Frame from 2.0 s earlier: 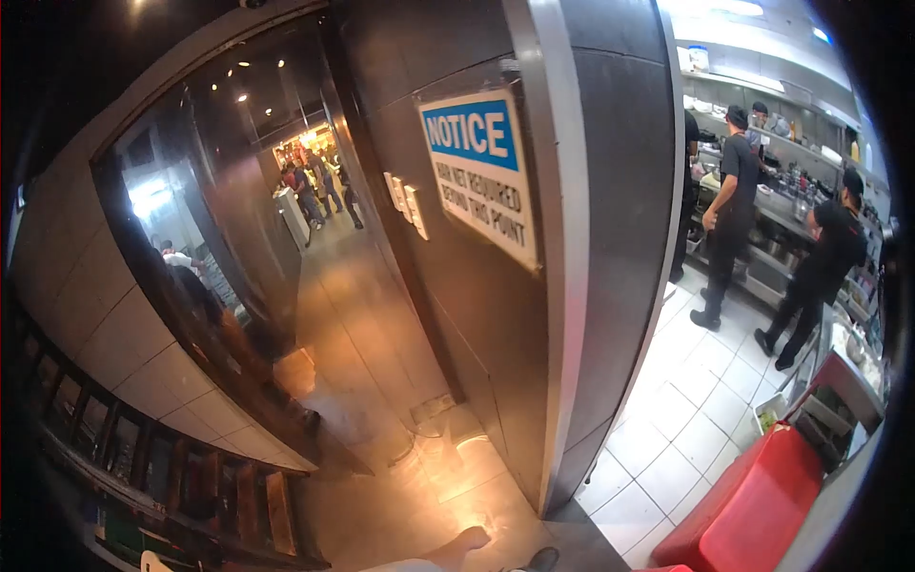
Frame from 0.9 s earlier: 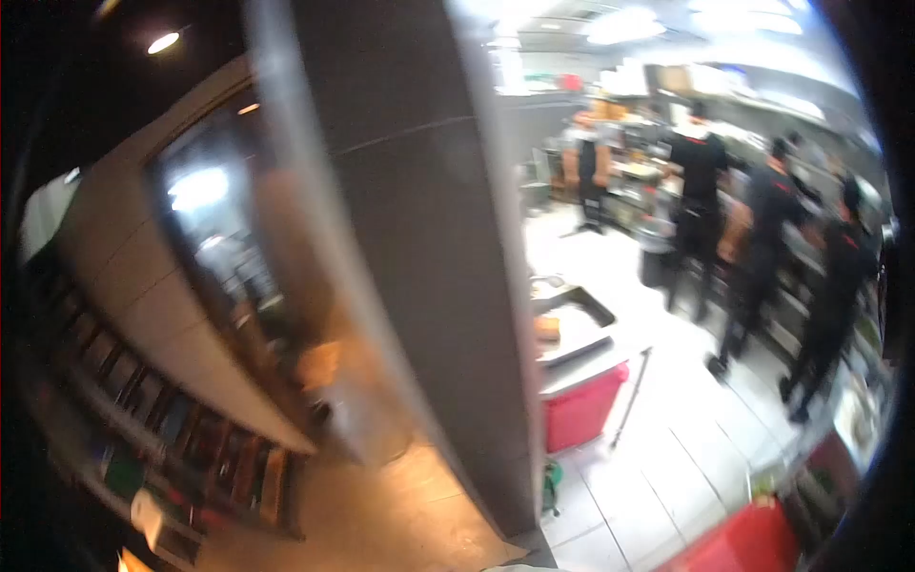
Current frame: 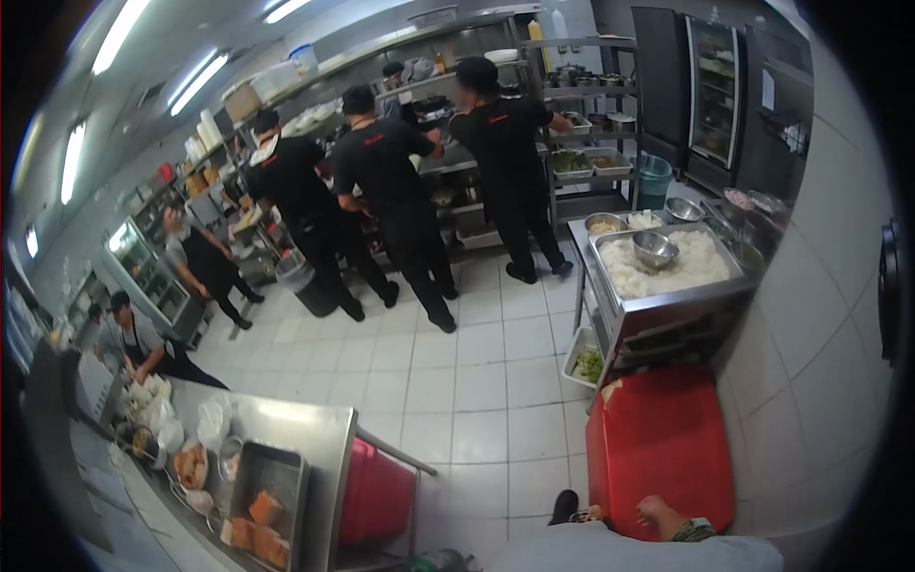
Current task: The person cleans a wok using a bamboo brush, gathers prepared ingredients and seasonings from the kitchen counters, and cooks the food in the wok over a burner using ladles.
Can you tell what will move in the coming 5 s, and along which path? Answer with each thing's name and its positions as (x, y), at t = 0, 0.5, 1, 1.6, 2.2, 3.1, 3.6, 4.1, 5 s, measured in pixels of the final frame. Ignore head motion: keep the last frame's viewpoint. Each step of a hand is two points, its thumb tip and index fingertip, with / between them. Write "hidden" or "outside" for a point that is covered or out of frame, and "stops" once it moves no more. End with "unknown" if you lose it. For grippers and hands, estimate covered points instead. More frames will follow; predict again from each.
left hand: outside (463, 490)/(461, 492) (445, 447)/(446, 453) (448, 395)/(449, 389) (452, 338)/(451, 342) (464, 288)/(461, 296) (478, 256)/(476, 262) (510, 232)/(511, 237) (566, 211)/(565, 213)
right hand: (636, 506)/(636, 507) (600, 435)/(599, 436) (600, 402)/(599, 403) (531, 286)/(530, 290) (532, 262)/(531, 266) (545, 251)/(546, 255) (558, 224)/(558, 226) (585, 207)/(586, 213) (646, 185)/(646, 190)

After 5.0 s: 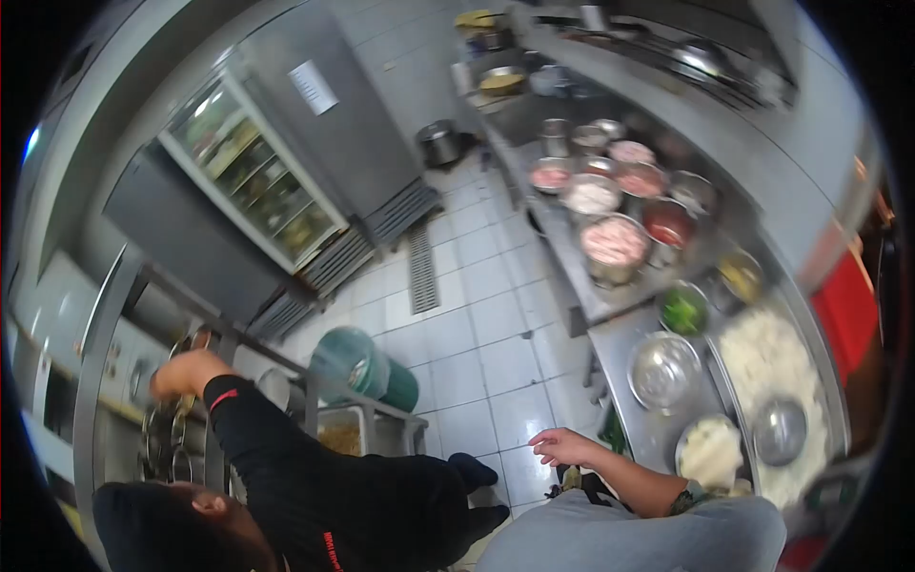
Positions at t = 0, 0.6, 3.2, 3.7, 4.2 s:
left hand: (470, 561)/(468, 560) (506, 537)/(509, 538) (396, 335)/(394, 339) (323, 340)/(332, 344) (305, 349)/(313, 353)
right hand: (539, 448)/(535, 445) (456, 322)/(454, 325) (326, 251)/(327, 254) (337, 259)/(340, 260) (293, 296)/(296, 297)

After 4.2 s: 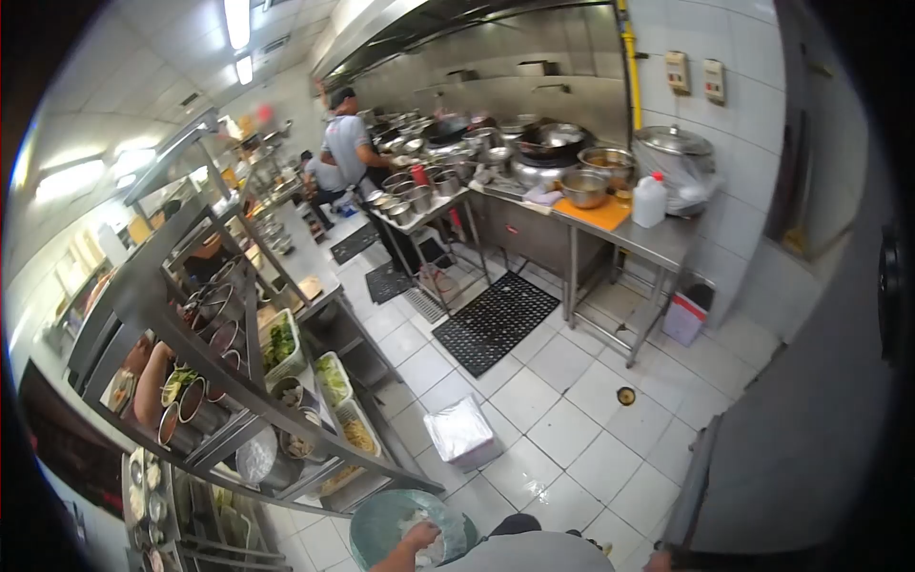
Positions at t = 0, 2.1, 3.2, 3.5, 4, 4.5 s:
steel ladle with wooden grip: hidden (539, 144) (536, 120) (528, 104) (517, 112) (523, 102)

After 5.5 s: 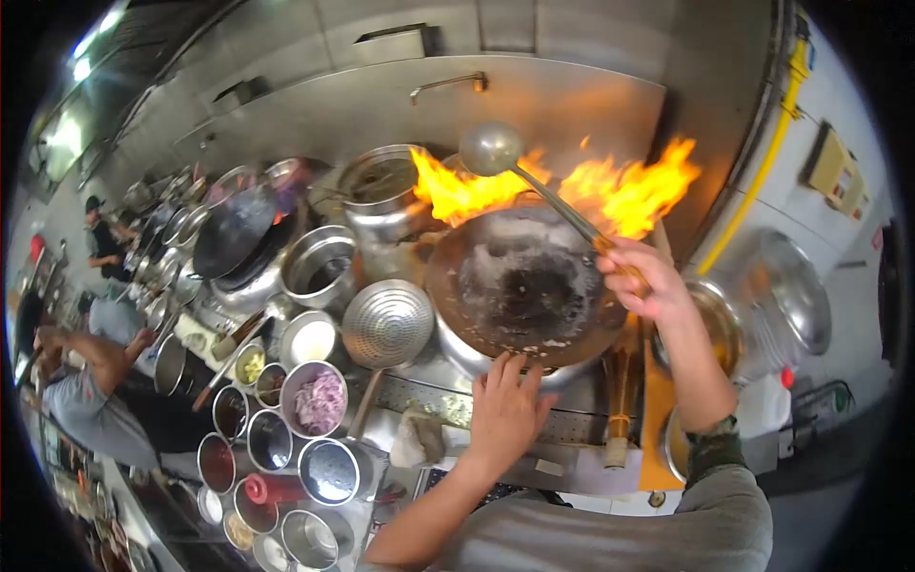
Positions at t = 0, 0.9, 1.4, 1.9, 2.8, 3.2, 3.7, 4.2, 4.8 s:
steel ladle with wooden grip: (550, 197) (519, 304) (498, 365) (478, 342) (481, 320) (487, 310) (496, 293) (463, 301) (460, 328)
bamboo wok brush: (619, 400) (619, 400) (624, 408) (629, 416) (553, 280) (549, 299) (576, 287) (611, 255) (612, 251)
left hand: (548, 394)/(536, 371) (376, 513)/(363, 497) (513, 358)/(546, 359) (457, 387)/(469, 371) (434, 356)/(418, 349) (439, 342)/(423, 336) (447, 307)/(440, 311) (395, 337)/(390, 330) (366, 394)/(366, 386)
right hand: (615, 256)/(605, 243) (466, 198)/(469, 200) (559, 386)/(544, 377) (608, 453)/(625, 433) (568, 308)/(567, 298) (579, 311)/(575, 304) (600, 317)/(596, 310) (641, 287)/(640, 263) (633, 272)/(630, 251)

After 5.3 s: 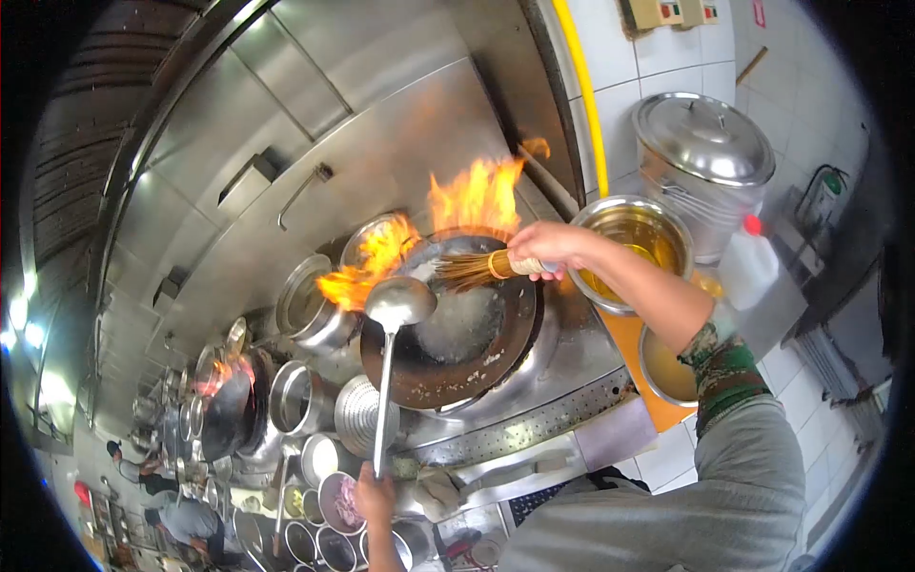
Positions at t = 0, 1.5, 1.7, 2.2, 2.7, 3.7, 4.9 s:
steel ladle with wooden grip: (386, 379) (594, 318) (596, 299) (598, 253) stops
bamboo wok brush: (493, 266) (654, 251) (634, 223) (486, 297) (458, 312) (469, 356) (482, 318)
left hand: (389, 475)/(377, 471) (622, 356)/(617, 357) (664, 332)/(659, 319) (620, 379)/(612, 361) (464, 411)/(456, 408) (454, 444)/(438, 425) (435, 492)/(428, 489)
right hand: (510, 258)/(502, 256) (685, 343)/(675, 292) (678, 306)/(669, 261) (502, 288)/(506, 280) (477, 300)/(469, 291) (500, 359)/(492, 340) (511, 313)/(505, 292)

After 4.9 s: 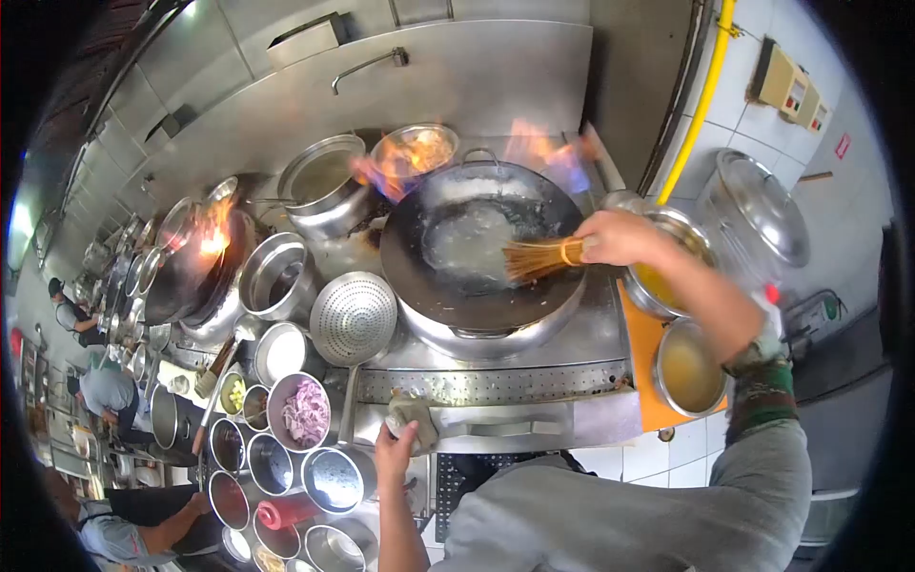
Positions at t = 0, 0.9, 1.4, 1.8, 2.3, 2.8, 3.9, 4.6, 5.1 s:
black wok with loop handles: (483, 246) (483, 246) (483, 246) (486, 245) (483, 243) (462, 242) (331, 111) (423, 220) (481, 255)
steel ladle with wooden grip: (661, 232) (661, 232) (661, 232) (661, 232) (661, 232) (661, 232) (661, 232) (680, 254) (511, 181)
bamboo wok brush: (555, 255) (514, 282) (481, 298) (559, 238) (582, 244) (622, 203) (608, 368) (599, 370) (599, 370)
gray cloth rag: (412, 422) (409, 431) (472, 355) (478, 349) (479, 343) (437, 351) (324, 123) (395, 309) (479, 347)
left hand: (415, 426)/(403, 420) (375, 429)/(407, 410) (427, 331)/(468, 334) (468, 320)/(483, 322) (475, 324)/(487, 322) (431, 332)/(440, 324) (335, 127)/(317, 136) (370, 288)/(379, 286) (476, 327)/(484, 321)
right hand: (591, 262)/(585, 240) (556, 297)/(549, 277) (538, 301)/(528, 285) (599, 241)/(600, 238) (604, 237)/(610, 232) (686, 254)/(684, 219) (617, 421)/(634, 397) (719, 321)/(728, 306) (556, 242)/(544, 210)

